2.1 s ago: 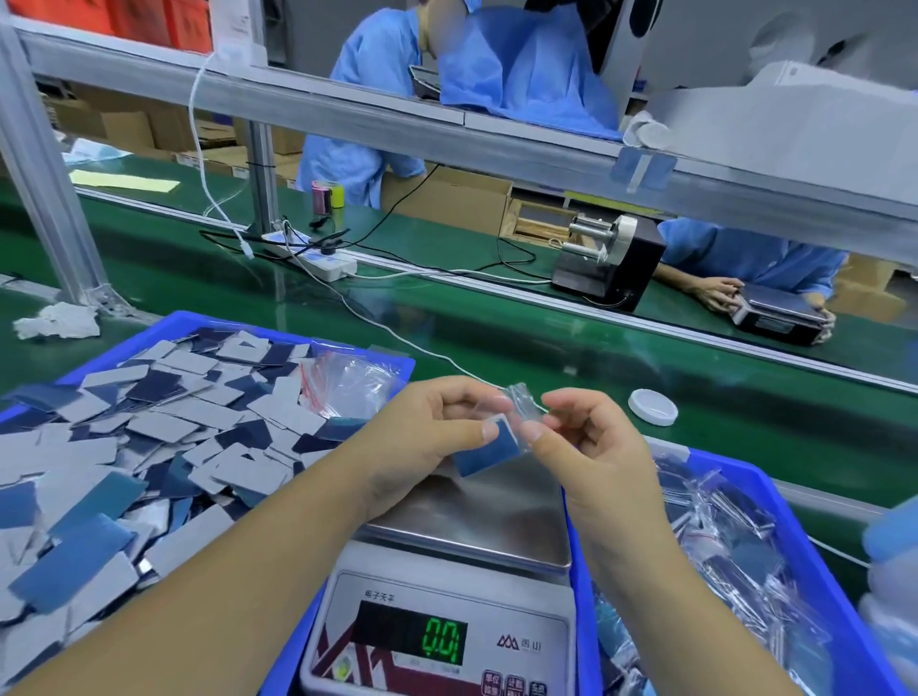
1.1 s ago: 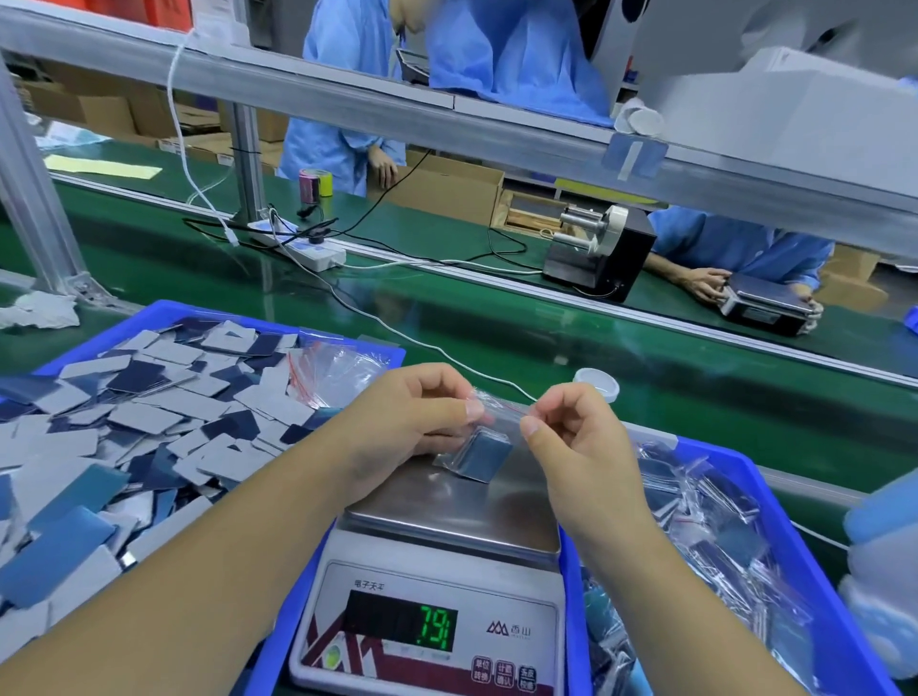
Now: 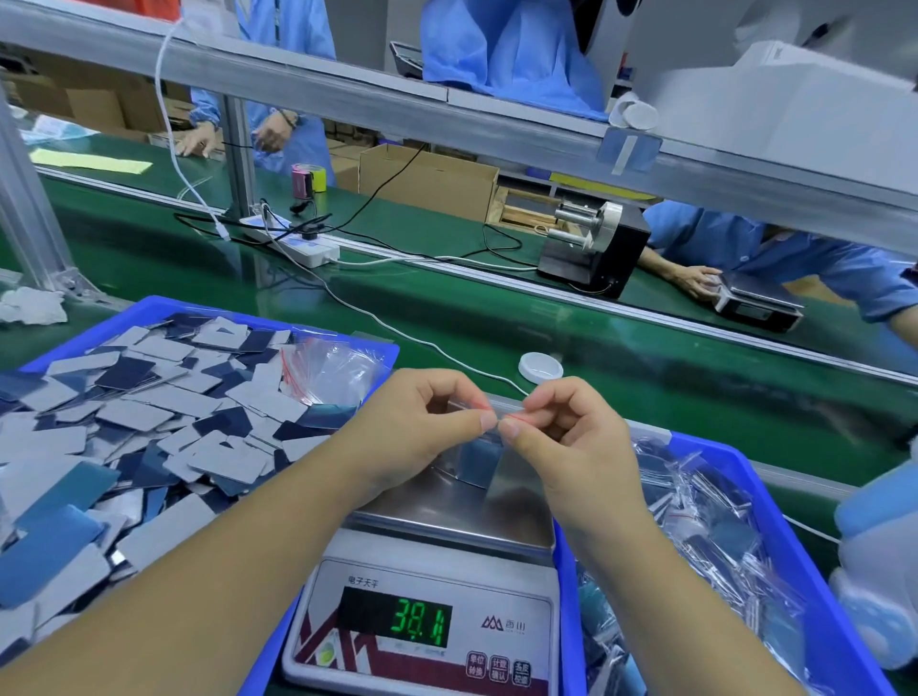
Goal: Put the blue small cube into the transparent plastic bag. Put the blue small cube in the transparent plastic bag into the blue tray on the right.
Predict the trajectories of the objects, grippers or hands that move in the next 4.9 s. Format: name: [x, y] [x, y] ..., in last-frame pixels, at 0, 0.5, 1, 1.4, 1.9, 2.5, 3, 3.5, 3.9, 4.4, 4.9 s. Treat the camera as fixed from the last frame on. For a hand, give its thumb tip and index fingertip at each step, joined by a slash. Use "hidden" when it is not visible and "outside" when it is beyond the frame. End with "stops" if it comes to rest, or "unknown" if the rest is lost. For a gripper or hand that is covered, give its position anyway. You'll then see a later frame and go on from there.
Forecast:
clear plastic bag of blue plates: [475, 453] [477, 459] [638, 507] hidden hidden hidden hidden hidden hidden hidden hidden
left hand: [498, 419]/[496, 419] [477, 408]/[473, 410] [505, 438]/[518, 436] [488, 427]/[507, 431] [296, 377]/[314, 388] [325, 384]/[343, 373] [315, 425]/[354, 392] [301, 407]/[319, 406] [264, 440]/[274, 434] [252, 452]/[312, 403] [306, 474]/[323, 425]
right hand: [496, 427]/[522, 410] [491, 429]/[496, 405] [631, 444]/[625, 464] [572, 450]/[571, 464] [433, 489]/[432, 495] [422, 502]/[415, 507] [429, 501]/[418, 507] [443, 493]/[427, 502] stops

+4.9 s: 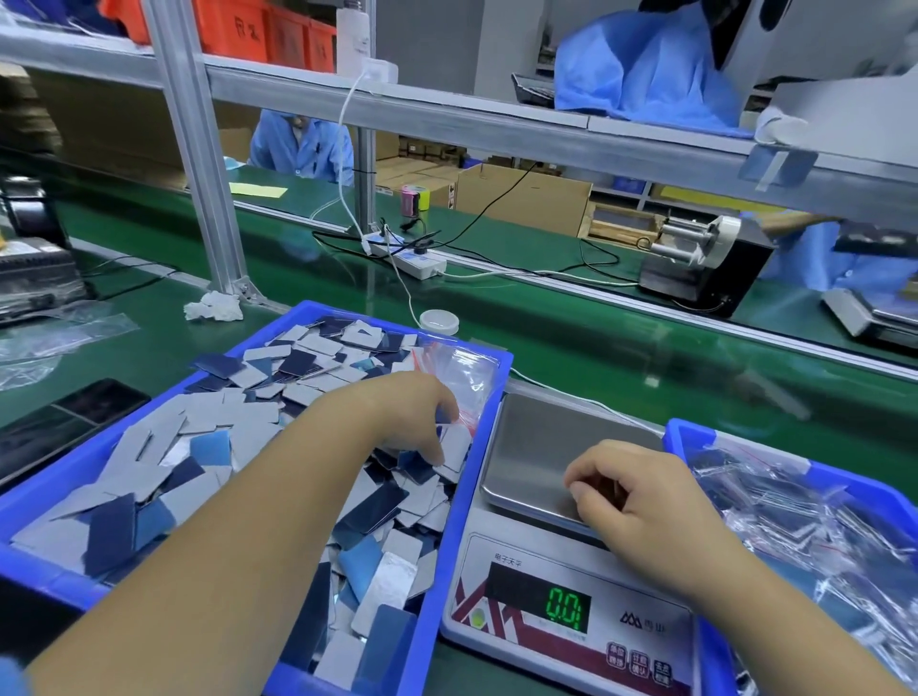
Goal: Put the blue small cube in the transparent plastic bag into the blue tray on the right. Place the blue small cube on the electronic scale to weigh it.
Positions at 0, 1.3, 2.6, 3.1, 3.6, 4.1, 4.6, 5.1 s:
stack of small blue and white plates: hidden hidden hidden [445, 446] [449, 420] [510, 386] [590, 470] [597, 478]
left hand: [446, 460]/[456, 419] [442, 435]/[459, 408] [425, 441]/[438, 416] [428, 440]/[432, 414] [425, 401]/[437, 386] [483, 379]/[505, 347] [566, 434]/[573, 432] [441, 421]/[447, 389]
right hand: [578, 492]/[567, 498] [578, 493]/[567, 501] [578, 492]/[568, 502] [584, 487]/[571, 492] [590, 486]/[578, 490] [635, 453]/[618, 459] [651, 445]/[636, 453] [638, 453]/[623, 465]

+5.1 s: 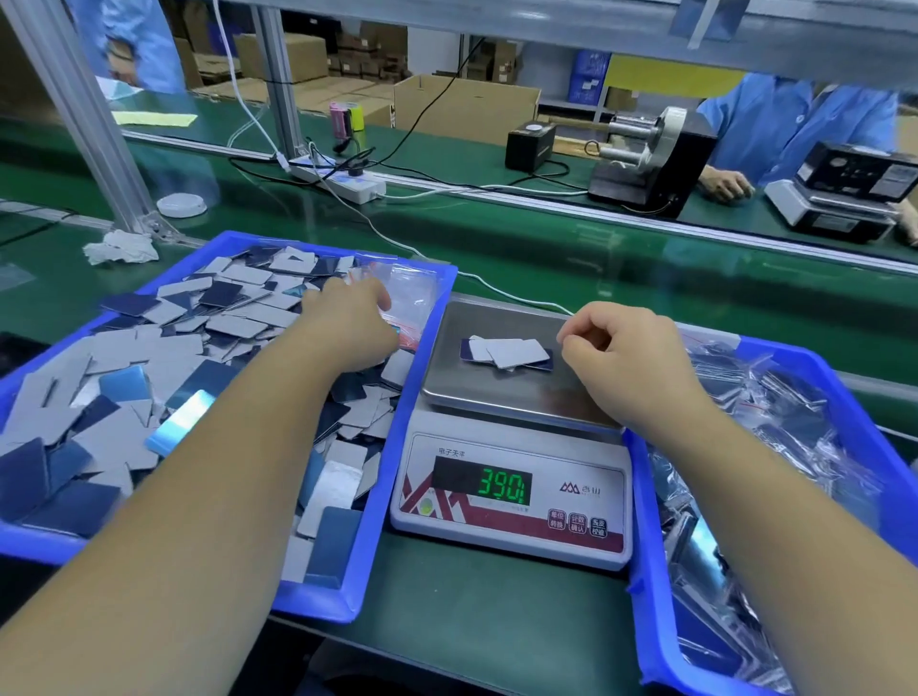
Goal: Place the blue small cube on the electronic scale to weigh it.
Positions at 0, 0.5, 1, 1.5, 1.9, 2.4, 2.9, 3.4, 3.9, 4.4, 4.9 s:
small blue plate: hidden hidden hidden [393, 310] [501, 353] [494, 351] [494, 351] [494, 351] [495, 347] [395, 352] hidden
left hand: [382, 335]/[386, 304] [388, 360]/[391, 335] [398, 363]/[404, 321] [382, 265]/[394, 243] [506, 315]/[514, 306] [472, 303]/[486, 307] [475, 315]/[476, 297] [485, 330]/[481, 300] [494, 330]/[505, 316] [403, 311]/[404, 327] [472, 318]/[485, 307]
right hand: [574, 338]/[559, 350] [567, 342]/[549, 354] [563, 344]/[547, 355] [568, 340]/[553, 351] [574, 338]/[558, 347] [572, 340]/[558, 354] [566, 343]/[551, 357] [545, 337]/[543, 317] [532, 346]/[521, 330] [539, 347]/[531, 338] [540, 343]/[541, 341]

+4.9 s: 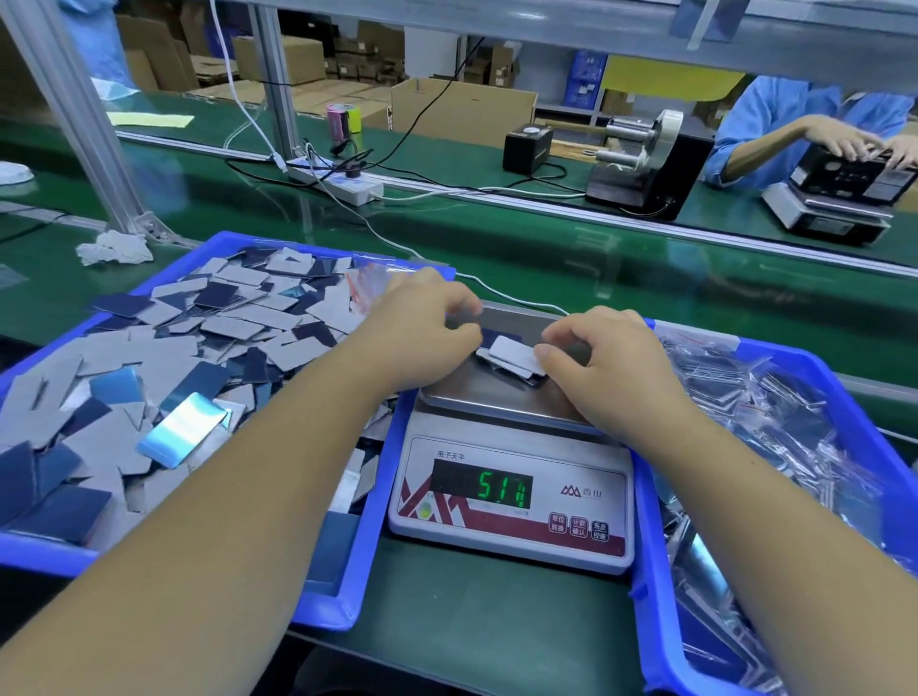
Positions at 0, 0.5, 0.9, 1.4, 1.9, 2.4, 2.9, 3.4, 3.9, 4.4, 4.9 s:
stack of small blue and white plates: [511, 357] [512, 343] [516, 341] [519, 344] [515, 354] [530, 346] [537, 343] [537, 336] [529, 333] [527, 330] [545, 338]
left hand: [471, 319]/[485, 308] [490, 357]/[494, 326] [495, 369]/[494, 340] [505, 354]/[522, 348] [513, 379]/[508, 352] [518, 373]/[519, 346] [504, 366]/[555, 317] [507, 357]/[532, 327] [511, 367]/[517, 346] [505, 364]/[512, 325] [514, 367]/[536, 315]
right hand: [540, 344]/[541, 342] [515, 360]/[516, 346] [519, 368]/[516, 360] [520, 370]/[517, 330] [518, 375]/[506, 350] [516, 371]/[516, 359] [518, 367]/[523, 337] [537, 357]/[530, 339] [533, 347]/[546, 342] [532, 371]/[541, 354] [535, 368]/[534, 316]

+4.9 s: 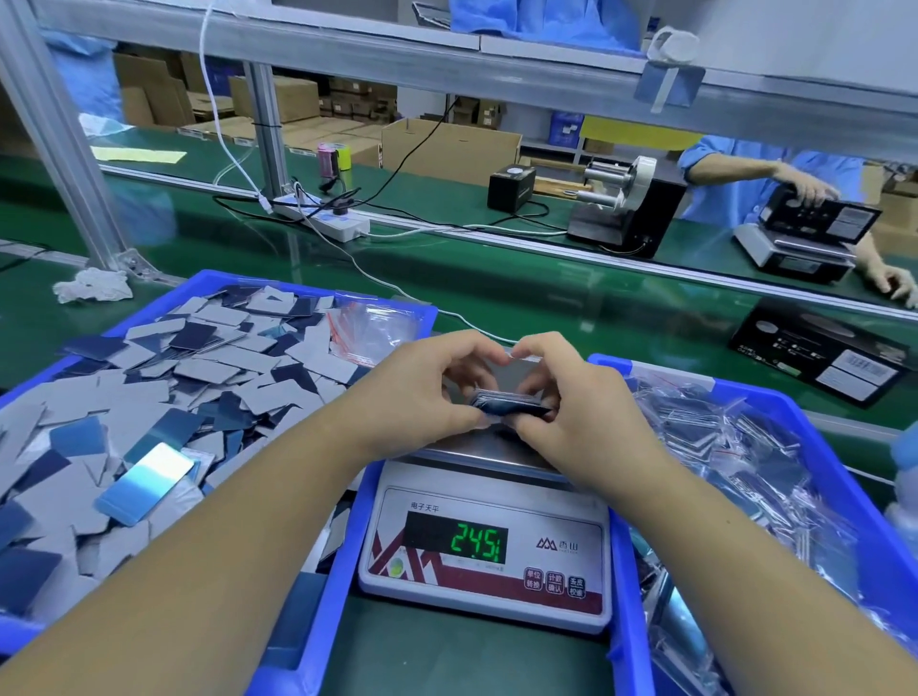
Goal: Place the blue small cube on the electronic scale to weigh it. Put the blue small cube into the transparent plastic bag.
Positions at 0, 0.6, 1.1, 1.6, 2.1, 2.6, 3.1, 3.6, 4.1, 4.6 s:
stack of small blue and white plates: [508, 403] [513, 389] [510, 403] [511, 400] [507, 402] [501, 406] [523, 354] [537, 342] [505, 365] [536, 355]
clear plastic zip bag: hidden hidden hidden hidden hidden hidden [503, 315] [501, 343] [496, 386] [474, 324]
left hand: [489, 415]/[510, 364] [454, 400]/[507, 375] [484, 397]/[504, 374] [495, 389]/[479, 395] [405, 341]/[433, 329] [361, 348]/[380, 355] [464, 323]/[466, 322] [482, 333]/[500, 367] [503, 440]/[516, 437] [495, 355]/[469, 380]
right hand: [511, 416]/[507, 365] [544, 398]/[521, 377] [504, 423]/[502, 404] [512, 409]/[496, 396] [514, 410]/[495, 402] [505, 416]/[491, 408] [516, 372]/[524, 345] [536, 354]/[535, 330] [505, 385]/[507, 358] [535, 364]/[530, 341]

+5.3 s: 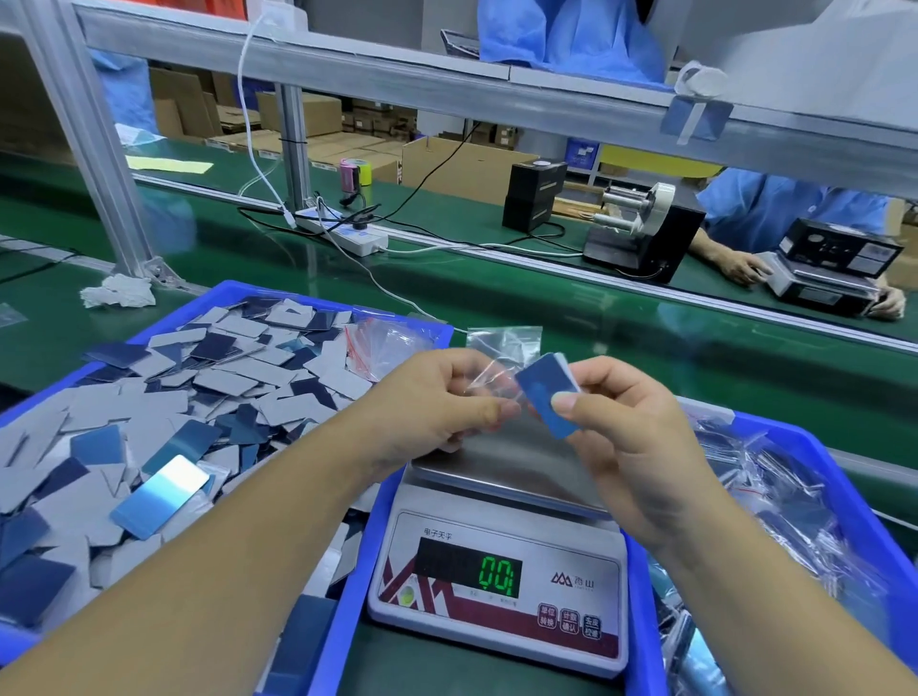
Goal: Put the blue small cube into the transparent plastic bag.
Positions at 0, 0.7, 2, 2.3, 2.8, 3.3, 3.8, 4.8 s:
stack of small blue and white plates: [549, 392] [549, 388] [541, 392] [536, 393] [540, 387] [521, 400] [504, 358] [510, 408]
clear plastic zip bag: [502, 359] [487, 375] [441, 359] [451, 352] [463, 352] [478, 370] [488, 342] [511, 398]
left hand: [524, 410]/[518, 400] [533, 431]/[516, 428] [500, 339]/[485, 393] [499, 333]/[470, 386] [513, 372]/[521, 368] [523, 416]/[511, 383] [536, 396]/[528, 390] [514, 390]/[537, 375]
right hand: [548, 409]/[556, 388] [540, 401]/[556, 383] [544, 404]/[541, 386] [537, 406]/[537, 390] [539, 393]/[534, 376] [527, 406]/[540, 379] [533, 399]/[545, 389] [534, 391]/[534, 389]

